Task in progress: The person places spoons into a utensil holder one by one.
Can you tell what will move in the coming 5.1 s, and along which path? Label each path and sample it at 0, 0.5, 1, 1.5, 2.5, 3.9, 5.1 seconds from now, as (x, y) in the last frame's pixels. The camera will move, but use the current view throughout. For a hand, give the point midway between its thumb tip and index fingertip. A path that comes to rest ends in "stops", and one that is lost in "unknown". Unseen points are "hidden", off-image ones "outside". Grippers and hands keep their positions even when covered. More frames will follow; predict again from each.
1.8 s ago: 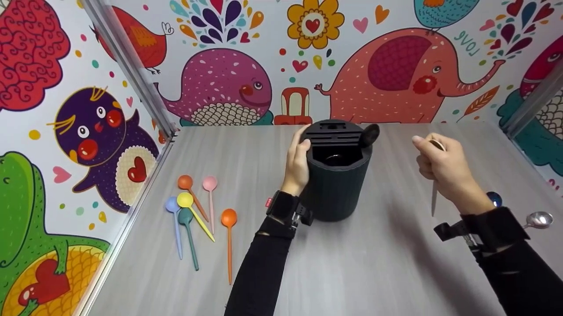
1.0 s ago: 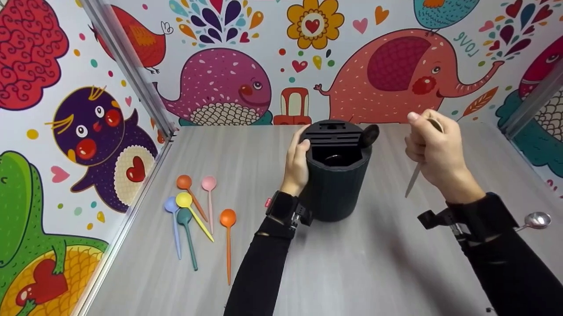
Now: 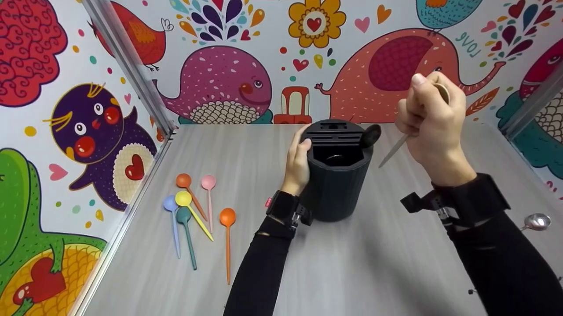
grey metal spoon: (407, 136) (386, 130) (369, 142) (360, 149) (352, 159) (341, 161) (341, 161)
right hand: (419, 98) (398, 91) (368, 110) (356, 115) (343, 132) (336, 134) (353, 145)

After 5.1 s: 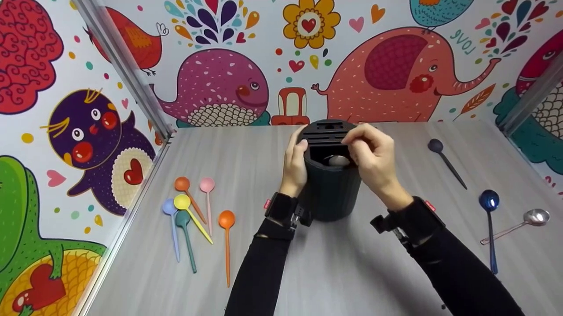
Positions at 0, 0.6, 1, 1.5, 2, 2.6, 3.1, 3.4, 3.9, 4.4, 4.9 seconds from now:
shiny blue metal spoon: (491, 227) (491, 227) (491, 227) (491, 227) (491, 227) (491, 227) (484, 232) (481, 232) (470, 232) (450, 231) (433, 225)
right hand: (349, 144) (376, 167) (397, 178) (429, 183) (463, 186) (484, 200) (492, 205) (489, 206) (469, 200) (441, 198) (418, 194)

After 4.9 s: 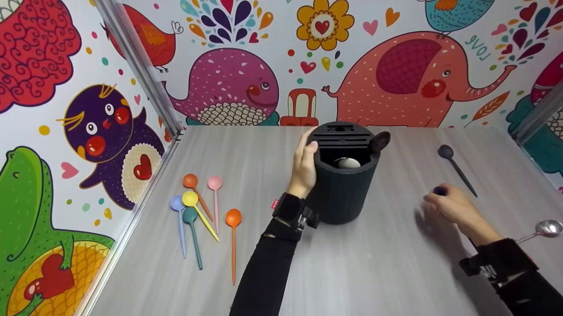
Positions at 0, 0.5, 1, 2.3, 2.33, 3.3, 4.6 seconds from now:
shiny blue metal spoon: (461, 231) (452, 227) (433, 207) (429, 153) (429, 153) (405, 132) (373, 146)
right hand: (427, 200) (415, 196) (414, 182) (444, 123) (445, 121) (422, 103) (365, 135)

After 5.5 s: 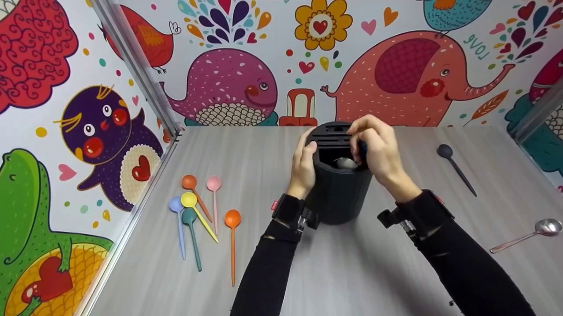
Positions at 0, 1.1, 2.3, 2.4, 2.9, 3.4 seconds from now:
shiny blue metal spoon: (362, 151) hidden hidden hidden (360, 167) (360, 167)
right hand: (357, 139) (347, 139) (366, 141) (368, 141) (372, 146) (392, 145)

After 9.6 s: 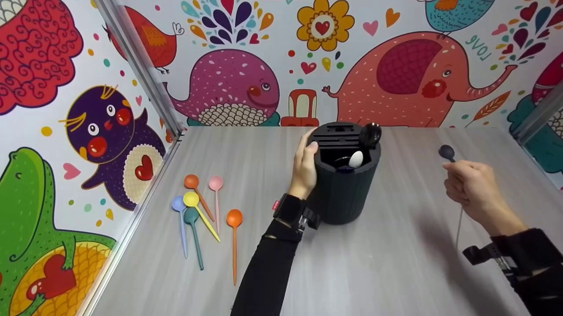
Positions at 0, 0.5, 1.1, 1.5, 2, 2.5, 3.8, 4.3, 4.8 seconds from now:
silver spoon with pinkish handle: (462, 208) (449, 192) (436, 166) (434, 147) (426, 129) (402, 128) (367, 156) hidden hidden
right hand: (453, 177) (448, 159) (453, 134) (461, 112) (465, 91) (437, 92) (365, 134) (355, 144) (356, 146)

